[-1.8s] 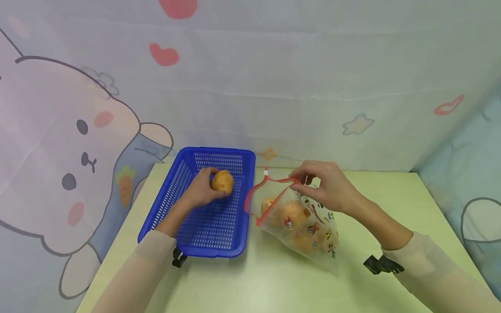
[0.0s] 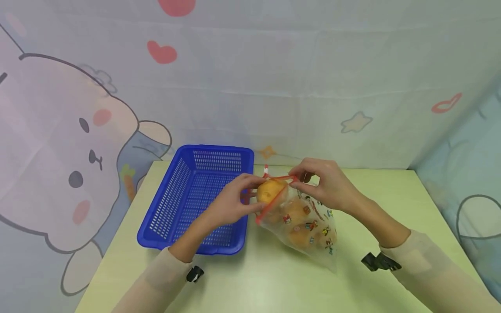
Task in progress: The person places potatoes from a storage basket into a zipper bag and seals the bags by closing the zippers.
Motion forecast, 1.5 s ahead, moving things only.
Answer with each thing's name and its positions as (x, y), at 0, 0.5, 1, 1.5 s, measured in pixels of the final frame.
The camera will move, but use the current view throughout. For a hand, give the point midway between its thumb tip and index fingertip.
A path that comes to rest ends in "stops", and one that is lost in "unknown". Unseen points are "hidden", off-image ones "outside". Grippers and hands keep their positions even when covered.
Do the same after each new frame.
yellow potato: (271, 193) (278, 192) (288, 194) (303, 188)
left hand: (264, 192) (252, 195) (258, 198) (266, 194)
right hand: (286, 181) (288, 181) (299, 178) (321, 172)

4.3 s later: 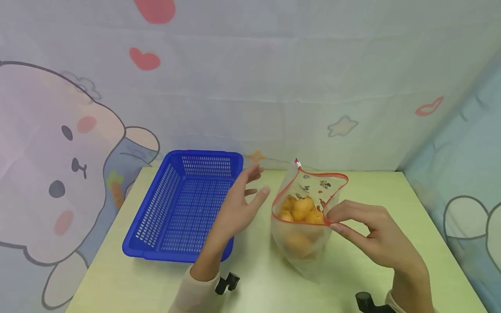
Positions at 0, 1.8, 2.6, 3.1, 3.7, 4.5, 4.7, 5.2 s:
clear zipper bag with red seal: (303, 221) (307, 208) (303, 212) (305, 216) (304, 216) stops
left hand: (263, 175) (263, 182) (267, 185) (275, 189) (273, 186) (265, 183) (270, 185) (272, 189)

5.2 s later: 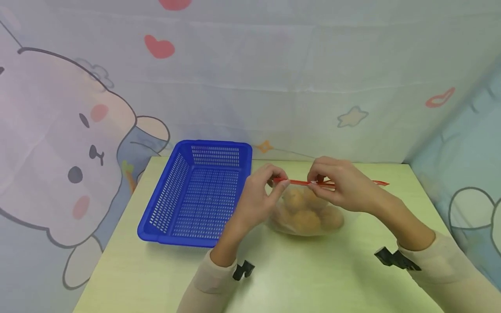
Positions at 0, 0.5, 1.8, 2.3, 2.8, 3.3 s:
clear zipper bag with red seal: (312, 207) (309, 207) (320, 209) (317, 197) (325, 218) (324, 223)
left hand: (283, 179) (272, 173) (290, 197) (288, 205) (298, 218) (294, 227)
right hand: (306, 185) (347, 189) (333, 217) (330, 207) (343, 215) (348, 217)

